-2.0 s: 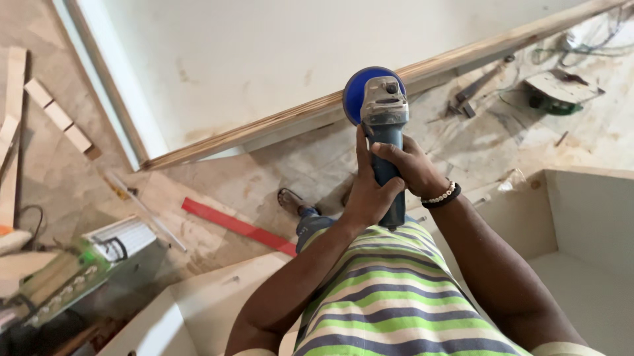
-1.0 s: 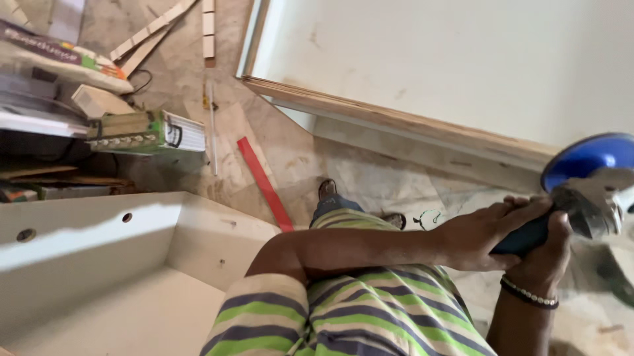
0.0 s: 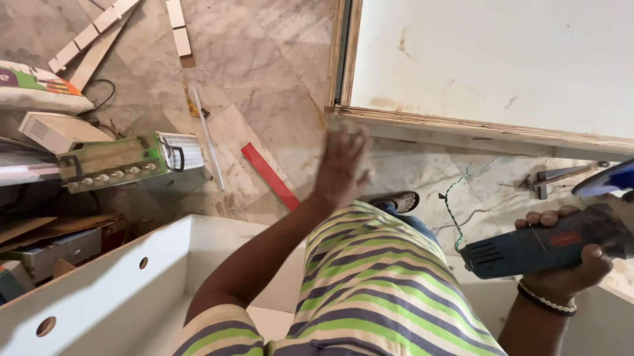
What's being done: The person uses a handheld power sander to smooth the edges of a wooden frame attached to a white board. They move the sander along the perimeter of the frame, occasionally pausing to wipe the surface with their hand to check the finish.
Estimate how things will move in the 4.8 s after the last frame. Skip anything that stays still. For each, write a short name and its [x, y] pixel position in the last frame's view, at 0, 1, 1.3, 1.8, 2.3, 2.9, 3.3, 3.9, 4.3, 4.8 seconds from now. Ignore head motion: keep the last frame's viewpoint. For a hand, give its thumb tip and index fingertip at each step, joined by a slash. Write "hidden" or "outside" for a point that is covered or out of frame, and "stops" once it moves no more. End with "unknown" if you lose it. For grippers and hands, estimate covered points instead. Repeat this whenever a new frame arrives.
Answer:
angle grinder sander with blue disc: [565, 240] [534, 170] [517, 149] [456, 179] [414, 181] [395, 177] [391, 178] [384, 177] [400, 169] [386, 162]
left hand: [375, 169]/[368, 128] [507, 243]/[482, 206] [497, 226]/[466, 189] [453, 267]/[452, 247] [394, 193]/[421, 203] [361, 177]/[417, 190] [361, 182]/[416, 196] [355, 181]/[409, 192] [370, 172]/[421, 183] [355, 166]/[407, 175]
right hand: [592, 251]/[563, 221] [548, 187]/[507, 158] [536, 159]/[499, 146] [462, 206]/[435, 182] [399, 211]/[388, 187] [387, 203]/[390, 180] [381, 200]/[381, 187] [377, 196]/[376, 186] [389, 185]/[389, 173] [377, 176]/[377, 168]

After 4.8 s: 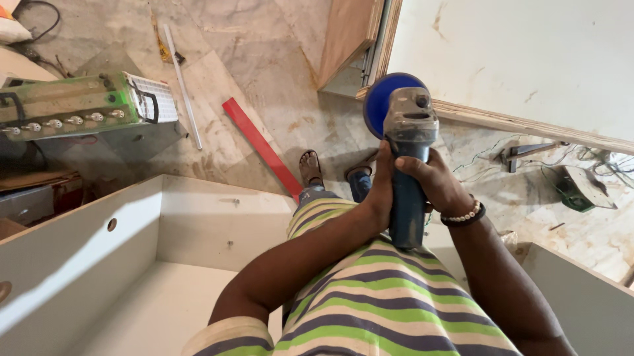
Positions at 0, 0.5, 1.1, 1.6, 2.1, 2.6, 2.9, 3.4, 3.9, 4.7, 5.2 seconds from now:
angle grinder sander with blue disc: [408, 144] [412, 147] [406, 145] [404, 141] [412, 138] [418, 133] [425, 131] [423, 137] [440, 145] [461, 153] [559, 160]
left hand: [377, 145]/[423, 160] [380, 146]/[426, 163] [374, 145]/[419, 161] [375, 141]/[419, 154] [382, 140]/[427, 152] [388, 137]/[434, 149] [393, 133]/[440, 148] [393, 141]/[437, 153] [413, 144]/[452, 160] [437, 154]/[455, 180] [487, 218]/[469, 180]
right hand: [402, 161]/[395, 149] [404, 162]/[395, 151] [398, 160]/[391, 149] [399, 154]/[392, 143] [407, 154]/[398, 142] [415, 150]/[404, 136] [419, 147]/[407, 135] [419, 154]/[407, 141] [437, 159]/[424, 151] [453, 172]/[442, 152] [560, 178]/[527, 154]

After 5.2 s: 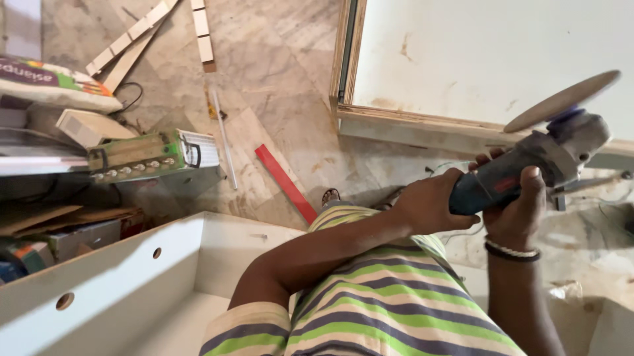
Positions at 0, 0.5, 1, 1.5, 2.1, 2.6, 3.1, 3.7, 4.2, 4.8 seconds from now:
angle grinder sander with blue disc: [540, 158] [498, 182] [435, 195] [363, 154] [379, 263] [346, 231] [378, 221] [376, 204] [384, 203] [393, 215]
left hand: [475, 225]/[457, 188] [411, 241]/[426, 191] [320, 142]/[336, 115] [314, 51]/[309, 53] [326, 92]/[328, 85] [326, 93]/[334, 96] [327, 109]/[351, 101] [327, 118]/[356, 100] [325, 118]/[354, 99] [307, 112]/[350, 76]
right hand: [537, 175]/[509, 155] [501, 199]/[479, 176] [405, 201]/[432, 200] [338, 172]/[371, 169] [337, 271]/[356, 268] [322, 236]/[352, 238] [349, 227]/[374, 236] [355, 217]/[380, 218] [359, 214]/[378, 220] [368, 218]/[386, 228]

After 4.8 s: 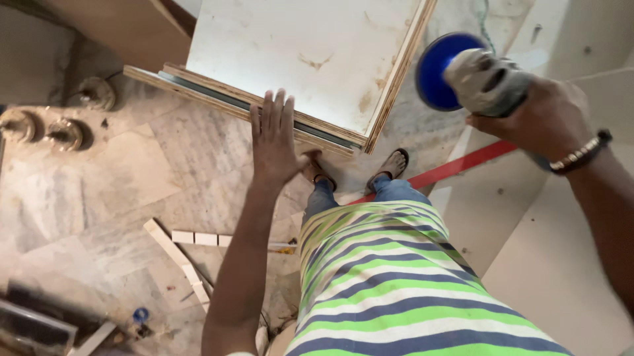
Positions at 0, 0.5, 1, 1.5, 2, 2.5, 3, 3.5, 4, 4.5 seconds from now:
angle grinder sander with blue disc: [483, 84] [479, 123] [509, 114] [513, 44] outside outside outside outside outside [405, 48]
white drawer board with plywood frame: [307, 54] [307, 54] [307, 54] [307, 54] [307, 54] outside outside outside stops
left hand: [317, 156]/[288, 101] [338, 169]/[280, 156] [329, 186]/[290, 185] [324, 182]/[277, 204] [356, 76]/[317, 70] [349, 91]/[336, 82] [323, 83]/[308, 84] [331, 97]/[297, 84] [356, 117]/[300, 120] [352, 166]/[322, 161]
right hand: [471, 124]/[498, 97] [458, 145]/[466, 134] [487, 145]/[496, 119] [503, 83]/[501, 60] outside outside [558, 4]/outside outside outside [432, 84]/[445, 37]

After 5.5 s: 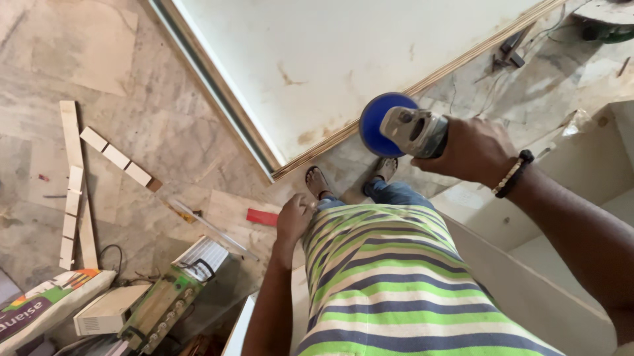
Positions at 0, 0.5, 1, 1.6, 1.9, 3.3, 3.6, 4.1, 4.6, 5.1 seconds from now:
angle grinder sander with blue disc: [411, 131] [549, 40] outside [540, 37] outside outside outside outside outside outside
white drawer board with plywood frame: [332, 54] [332, 54] [358, 11] [363, 22] [367, 15] outside outside outside [396, 11] outside
left hand: [314, 206]/[306, 199] [409, 119]/[403, 111] [410, 89]/[401, 81] [408, 101]/[401, 85] [431, 87]/[422, 72] [481, 40]/[473, 31] [469, 57]/[462, 46] [528, 27]/[519, 9] outside [481, 58]/[452, 55]
right hand: [416, 164]/[438, 140] [541, 75]/[564, 63] [584, 29]/[600, 23] [545, 67]/[558, 57] [632, 16]/outside outside outside outside outside outside

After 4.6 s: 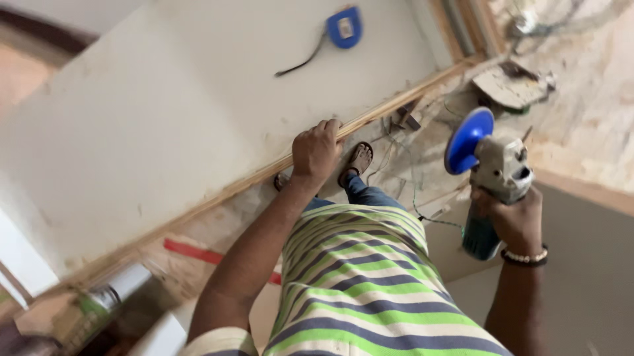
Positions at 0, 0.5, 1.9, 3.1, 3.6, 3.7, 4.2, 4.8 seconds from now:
angle grinder sander with blue disc: [495, 170] [447, 163] [416, 217] [368, 174] [347, 137] [343, 130] [322, 93] [334, 65]
white drawer board with plywood frame: [213, 114] [205, 113] [165, 123] [186, 72] [159, 81] [160, 83] [175, 70] [199, 69]
left hand: [341, 143]/[334, 129] [246, 187]/[219, 180] [222, 147]/[204, 135] [238, 153]/[223, 147] [232, 163]/[217, 160] [238, 166]/[223, 164] [228, 147]/[213, 143] [243, 177]/[227, 169]
right hand: [477, 193]/[486, 178] [439, 184]/[443, 166] [374, 180]/[385, 178] [342, 180]/[345, 171] unknown

